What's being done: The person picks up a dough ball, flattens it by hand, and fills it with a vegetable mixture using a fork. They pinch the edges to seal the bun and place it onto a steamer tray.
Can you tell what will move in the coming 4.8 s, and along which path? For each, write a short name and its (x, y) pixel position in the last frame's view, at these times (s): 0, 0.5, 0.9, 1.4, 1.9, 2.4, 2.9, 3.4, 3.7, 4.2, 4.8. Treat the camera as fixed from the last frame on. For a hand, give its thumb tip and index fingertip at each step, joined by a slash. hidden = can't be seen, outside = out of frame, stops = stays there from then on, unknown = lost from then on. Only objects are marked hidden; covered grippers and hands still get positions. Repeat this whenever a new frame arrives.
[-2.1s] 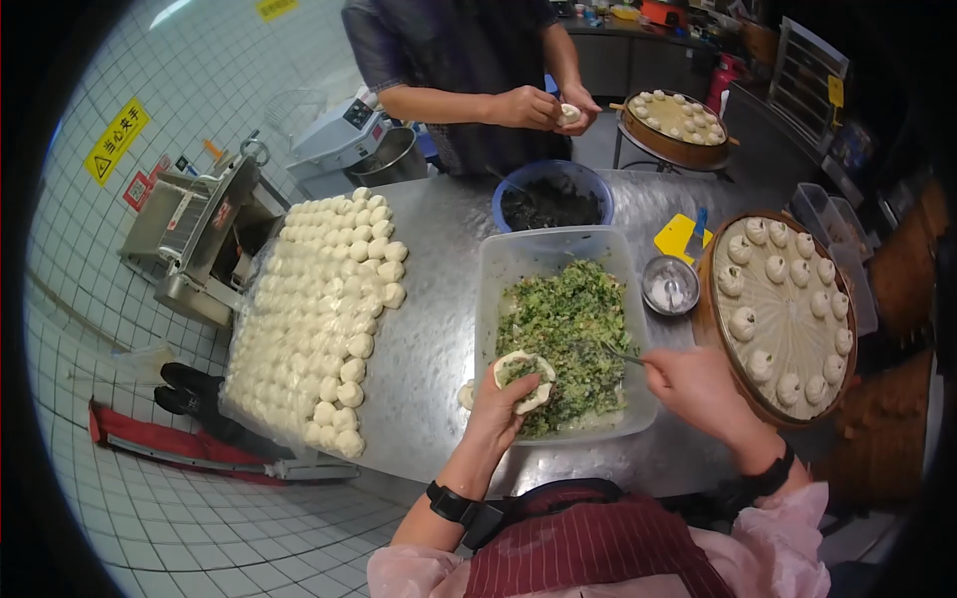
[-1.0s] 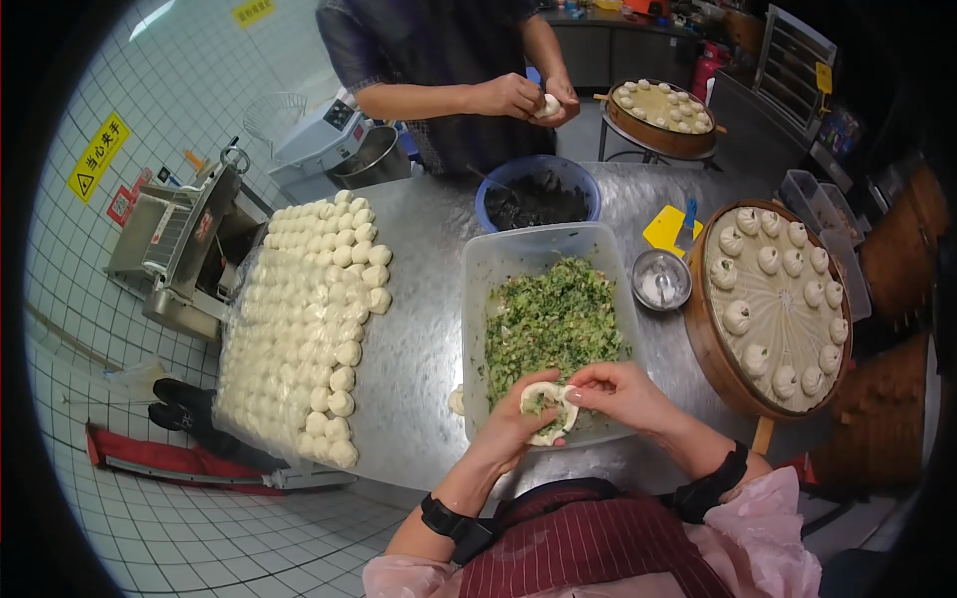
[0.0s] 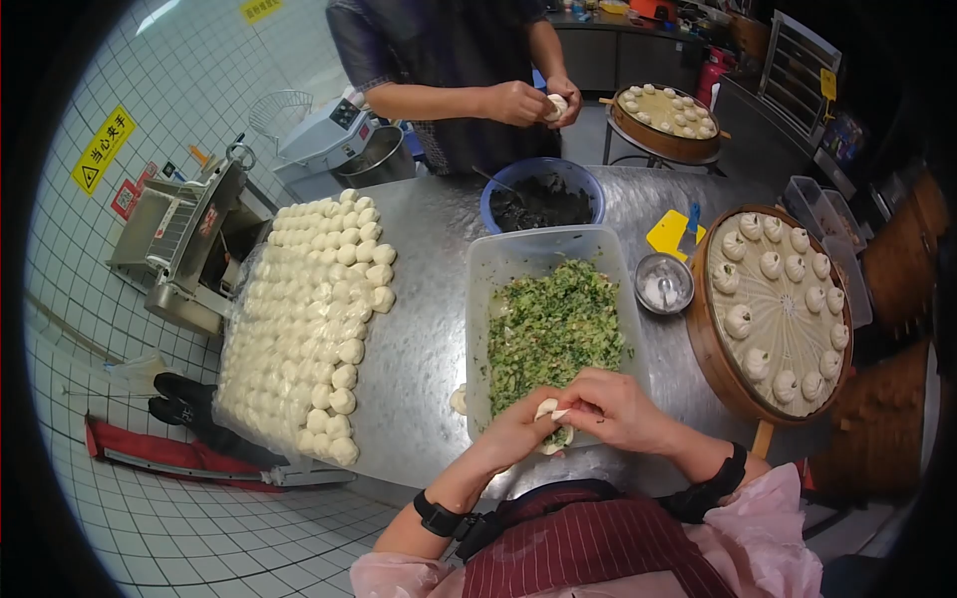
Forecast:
vegetable-filled dough bun: (555, 423) (550, 403) (551, 412) (550, 409) (549, 409) (550, 407) (545, 404) (544, 402) (538, 396) (541, 405) (537, 408)
left hand: (566, 416)/(574, 403) (550, 389)/(561, 377) (562, 412)/(565, 381) (549, 401)/(560, 380) (544, 402)/(555, 375) (544, 405)/(556, 379) (543, 412)/(554, 388) (541, 397)/(554, 378) (541, 393)/(550, 373) (538, 388)/(557, 376) (502, 356)/(558, 391)
right hand: (566, 416)/(566, 404) (570, 391)/(570, 379) (568, 405)/(564, 390) (565, 400)/(564, 389) (563, 398)/(561, 384) (562, 395)/(562, 380) (559, 402)/(558, 387) (560, 398)/(559, 385) (562, 393)/(561, 380) (560, 402)/(557, 391) (563, 408)/(559, 398)

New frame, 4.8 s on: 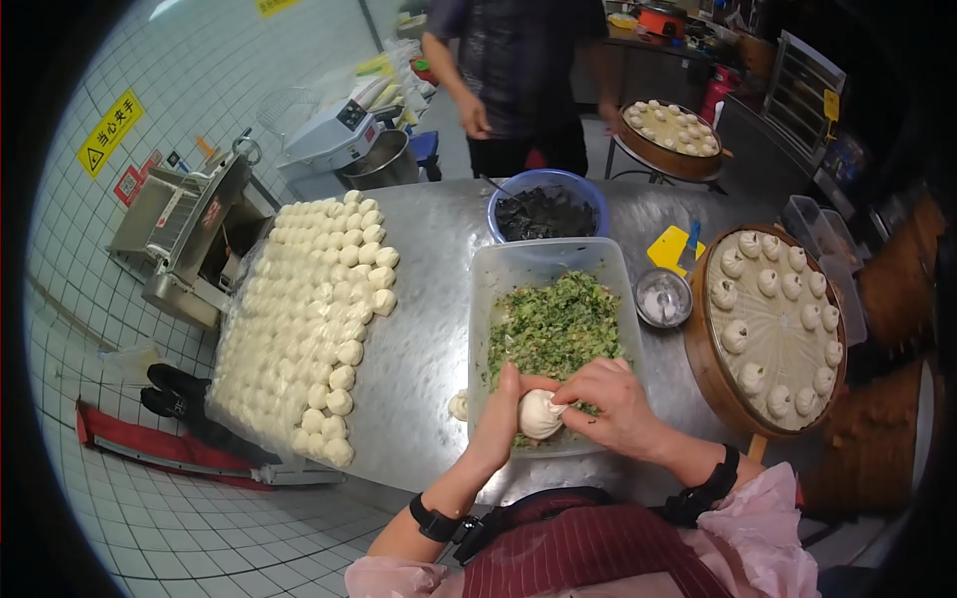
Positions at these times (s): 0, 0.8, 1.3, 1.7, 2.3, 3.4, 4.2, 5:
vegetable-filled dough bun: (540, 414) (543, 416) (548, 423) (550, 425) (534, 429) (477, 436) (537, 422) (645, 390)
left hand: (507, 362)/(560, 398) (520, 361)/(560, 394) (525, 358)/(571, 403) (536, 355)/(572, 395) (521, 364)/(561, 406) (480, 374)/(508, 434) (524, 360)/(564, 402) (609, 330)/(645, 342)
right hand: (566, 414)/(562, 405) (563, 414)/(560, 404) (564, 420)/(563, 414) (566, 415)/(558, 407) (553, 418)/(540, 407) (529, 376)/(533, 374) (560, 418)/(558, 406) (645, 425)/(649, 347)

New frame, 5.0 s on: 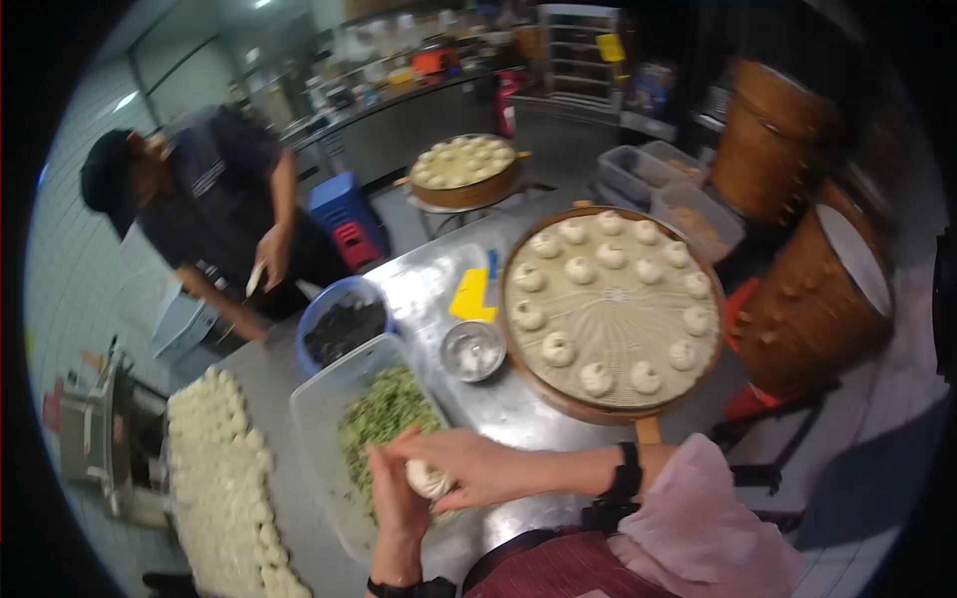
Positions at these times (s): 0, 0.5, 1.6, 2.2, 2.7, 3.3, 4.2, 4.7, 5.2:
vegetable-filled dough bun: (429, 475) (424, 470) (424, 490) (487, 428) (652, 296) hidden hidden hidden hidden
white dough ball: (297, 593) (297, 593) (297, 593) hidden hidden hidden (293, 595) (304, 597) (338, 580)
left hand: (370, 440)/(423, 426) (383, 438)/(439, 435) (396, 438)/(452, 459) (423, 391)/(479, 402) (387, 490)/(375, 490) (357, 494)/(355, 470) outside outside (327, 583)/(327, 579)
right hand: (441, 506)/(397, 446) (457, 463)/(443, 452) (432, 472)/(416, 462) (500, 445)/(469, 406) (646, 308)/(653, 289) (537, 285)/(535, 264) outside outside/(291, 590) (321, 578)/(312, 565)

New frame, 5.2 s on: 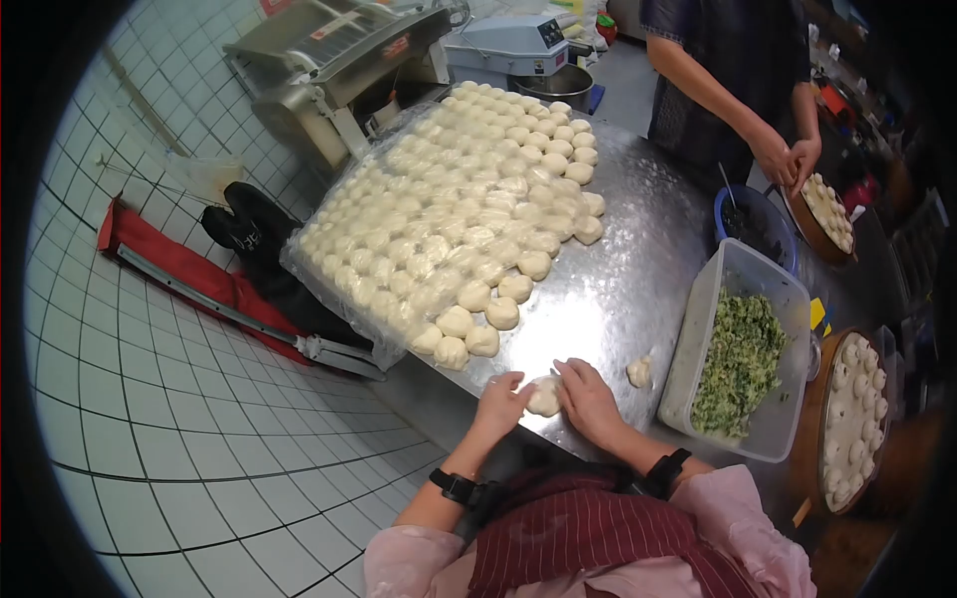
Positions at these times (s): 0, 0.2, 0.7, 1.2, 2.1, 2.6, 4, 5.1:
white dough ball: (543, 396) (542, 401) (555, 403) (626, 441) (781, 383) (785, 388) (783, 372) (763, 399)
left hand: (531, 390)/(525, 383) (526, 386)/(532, 393) (537, 373)/(540, 380) (553, 380)/(591, 388) (725, 367)/(715, 352) (726, 370)/(718, 359) (728, 380)/(729, 347) (755, 402)/(751, 372)
right hand: (558, 389)/(558, 367) (540, 401)/(535, 368) (570, 414)/(567, 391) (601, 418)/(594, 400) (750, 395)/(752, 391) (730, 425)/(728, 424) (735, 445)/(731, 446) (766, 433)/(767, 433)

